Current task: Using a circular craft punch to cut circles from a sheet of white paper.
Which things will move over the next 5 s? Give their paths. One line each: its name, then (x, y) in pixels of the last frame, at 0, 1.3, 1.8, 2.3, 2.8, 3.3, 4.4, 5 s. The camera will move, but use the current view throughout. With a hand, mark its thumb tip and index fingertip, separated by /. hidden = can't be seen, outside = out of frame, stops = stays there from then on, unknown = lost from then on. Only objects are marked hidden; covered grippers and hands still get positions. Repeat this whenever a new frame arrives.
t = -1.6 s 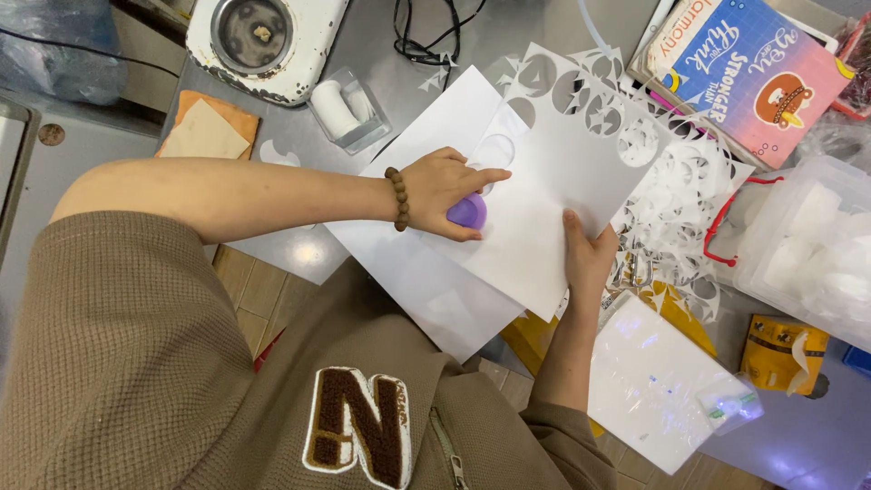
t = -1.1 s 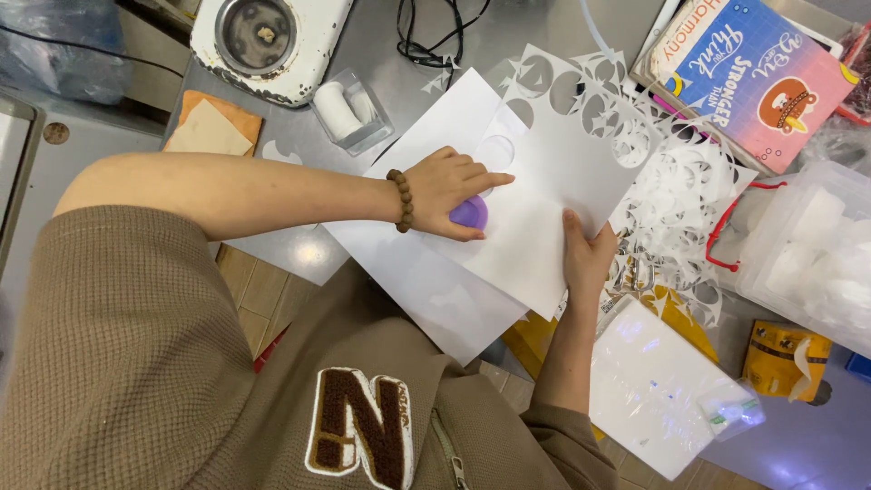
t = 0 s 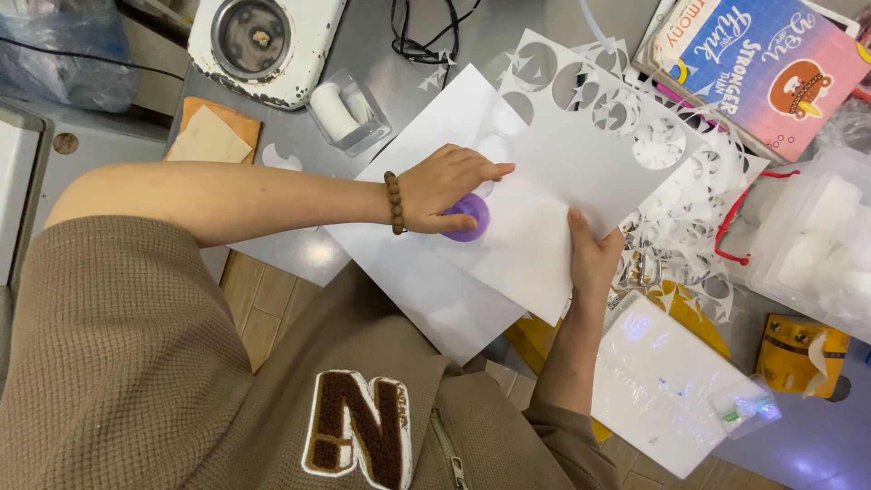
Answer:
purple circle craft punch: (464, 216) (470, 222) (474, 199) (481, 193) (485, 189) (489, 187) (477, 204) (441, 227)
white paper sheet with punched holes: (569, 170) (574, 175) (637, 220) (609, 219) (616, 215) (598, 220) (601, 231) (723, 269)
left hand: (475, 224)/(510, 167) (479, 213)/(508, 179) (476, 220)/(490, 155) (494, 224)/(481, 165) (496, 213)/(482, 166) (499, 208)/(483, 164) (496, 236)/(485, 167) (493, 357)/(529, 307)
right hand: (576, 210)/(578, 202) (586, 217)/(588, 209) (629, 264)/(636, 253) (603, 263)/(611, 255) (609, 260)/(620, 250) (589, 261)/(599, 250) (593, 270)/(600, 261) (649, 309)/(671, 283)

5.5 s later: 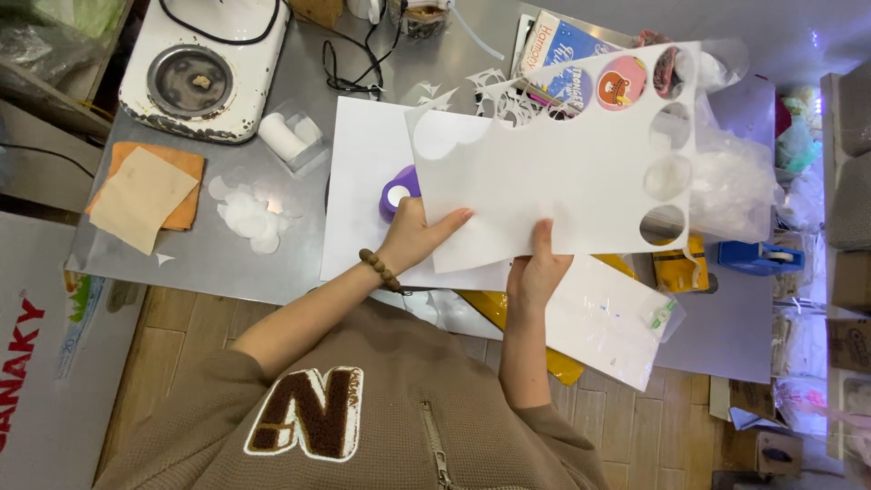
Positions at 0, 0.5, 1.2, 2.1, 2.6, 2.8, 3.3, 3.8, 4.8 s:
purple circle craft punch: (400, 192) (400, 192) (400, 192) (433, 178) (441, 183) (441, 179) (428, 195) (432, 178) (428, 180)
white paper sheet with punched holes: (558, 170) (562, 199) (549, 185) (523, 180) (515, 181) (511, 181) (505, 200) (508, 182) (492, 163)
left hand: (466, 215)/(466, 203) (457, 230)/(457, 220) (470, 218)/(464, 206) (450, 205)/(439, 158) (439, 204)/(441, 156) (453, 190)/(436, 162) (442, 204)/(431, 178) (451, 188)/(435, 132) (442, 189)/(432, 150)
right hand: (547, 220)/(561, 200) (528, 250)/(534, 236) (526, 239)/(517, 244) (501, 229)/(497, 234) (493, 232)/(488, 237) (490, 235)/(486, 241) (484, 247)/(479, 252) (485, 228)/(480, 233) (477, 209)/(475, 212)

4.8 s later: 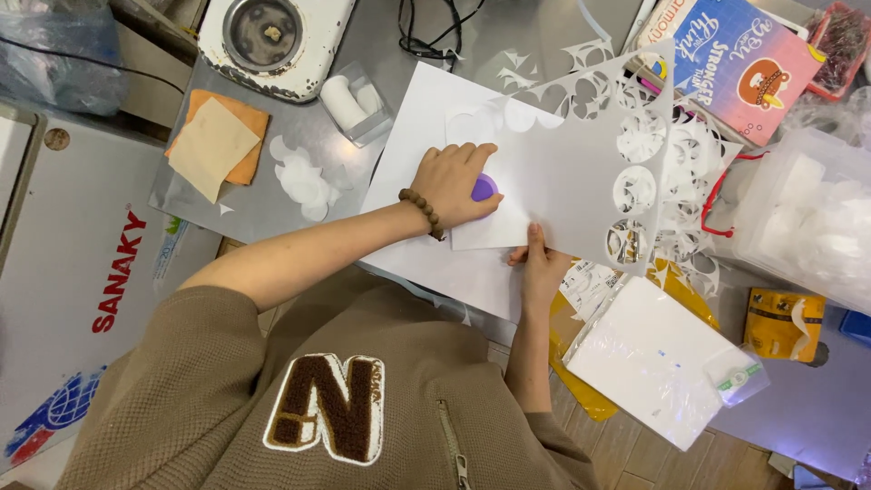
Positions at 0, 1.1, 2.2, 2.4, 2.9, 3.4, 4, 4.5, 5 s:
purple circle craft punch: (480, 188) (484, 187) (485, 190) (484, 189) (471, 198) (471, 198) (471, 198) (489, 219) (484, 254)
white paper sheet with punched holes: (565, 170) (594, 171) (551, 133) (552, 126) (580, 153) (556, 142) (578, 155) (619, 175) (631, 176)
left hand: (496, 199)/(492, 150) (513, 204)/(499, 131) (511, 193)/(497, 144) (511, 192)/(497, 146) (471, 159)/(456, 154) (476, 172)/(464, 149) (487, 135)/(490, 109) (478, 229)/(491, 198) (462, 252)/(488, 247)
right hand: (535, 224)/(533, 224) (561, 220)/(561, 221) (547, 174)/(540, 179) (560, 172)/(555, 174) (557, 205)/(552, 206) (539, 199)/(533, 200) (562, 204)/(558, 206) (591, 218)/(587, 220) (593, 224)/(591, 225)

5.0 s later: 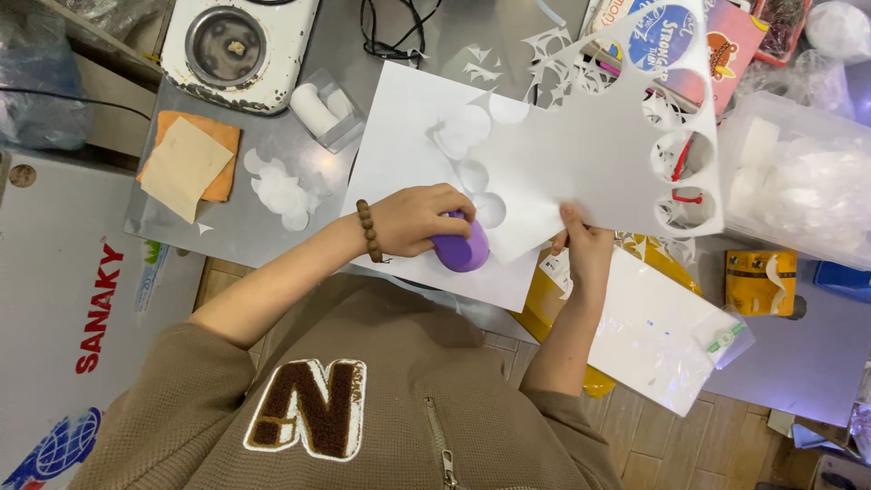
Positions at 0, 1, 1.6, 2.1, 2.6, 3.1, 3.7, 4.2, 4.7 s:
purple circle craft punch: (459, 241) (420, 225) (417, 230) (439, 230) (403, 168) (410, 167) (415, 179) (418, 182) (411, 178)
white paper sheet with punched holes: (596, 152) (603, 167) (634, 196) (622, 190) (630, 191) (620, 191) (618, 197) stops
left hand: (438, 242)/(462, 234) (432, 239)/(416, 208) (408, 162)/(407, 164) (441, 257)/(430, 212) (376, 142)/(406, 148) (397, 164)/(414, 141) (420, 158)/(402, 141) (418, 153)/(401, 143) (401, 145)/(395, 144)
right hand: (566, 204)/(564, 205) (562, 215)/(560, 216) (581, 233)/(582, 227) (571, 228)/(571, 225) (575, 231)/(570, 229) (572, 235)/(568, 232) stops

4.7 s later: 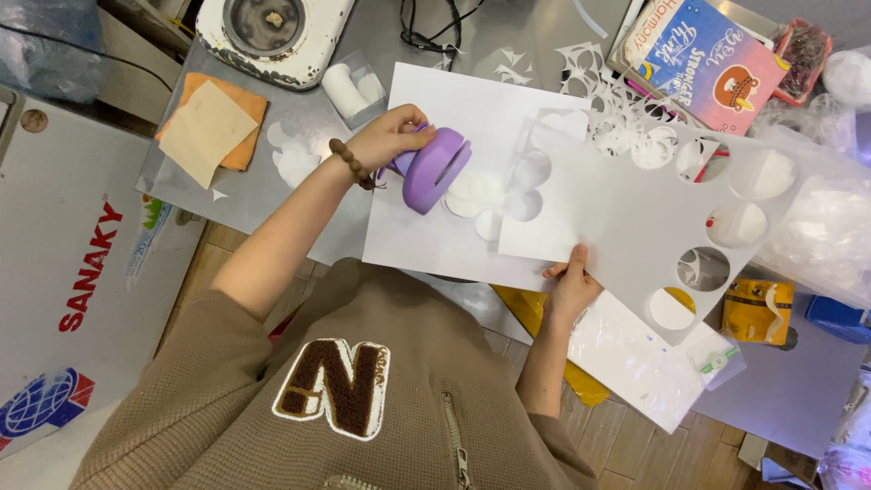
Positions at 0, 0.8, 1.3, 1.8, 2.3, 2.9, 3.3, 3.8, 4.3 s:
purple circle craft punch: (433, 169) (444, 99) (474, 106) stops
white paper sheet with punched holes: (637, 211) (666, 223) (659, 224) (657, 223) (653, 221) (654, 228) (678, 252) (668, 259) (664, 261)
bunch of white paper circles: (476, 199) (476, 199) (476, 199) (476, 199) (476, 199) (476, 199) (493, 218) (477, 209) (485, 219)
single white paper circle: hidden (427, 180) (427, 180) (430, 176) (348, 137) hidden hidden hidden hidden
left hand: (434, 133)/(427, 133) (448, 71)/(436, 67) (487, 118)/(470, 66) (431, 184)/(414, 166) (337, 133)/(338, 123) (312, 165)/(304, 151) (502, 255)/(503, 165) (486, 223)/(470, 197) (472, 227)/(472, 196)
right hand: (583, 244)/(580, 243) (601, 254)/(601, 248) (605, 252)/(604, 249) (596, 248)/(592, 247) (591, 250)/(587, 248) (592, 255)/(584, 256) (606, 262)/(598, 261) (604, 262)/(589, 262) (598, 266)/(583, 265)

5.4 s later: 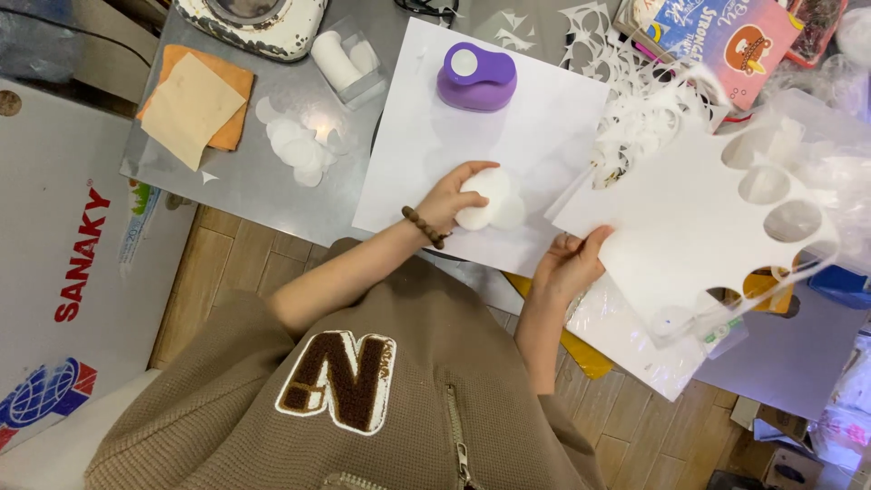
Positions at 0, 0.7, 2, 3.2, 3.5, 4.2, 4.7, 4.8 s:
purple circle craft punch: (476, 76) (476, 76) (476, 76) (486, 86) (463, 147) (466, 161) stops
white paper sheet with punched holes: (687, 211) (673, 190) (699, 219) (664, 166) (634, 152) (614, 136) (680, 185) (681, 186)
bunch of white paper circles: (490, 199) (522, 199) (372, 54) hidden hidden hidden hidden hidden
left hand: (484, 201)/(497, 166) (513, 197)/(500, 168) (364, 43)/(366, 45) (472, 108)/(482, 59) (439, 146)/(460, 126) (443, 158)/(461, 140) (528, 210)/(531, 169) (536, 201)/(527, 198)
right hand: (612, 226)/(595, 225) (596, 198)/(590, 189) (614, 227)/(594, 228) (591, 198)/(584, 195) (582, 194)/(586, 190) (573, 177)/(579, 172) (604, 204)/(582, 205) (596, 208)/(567, 222)

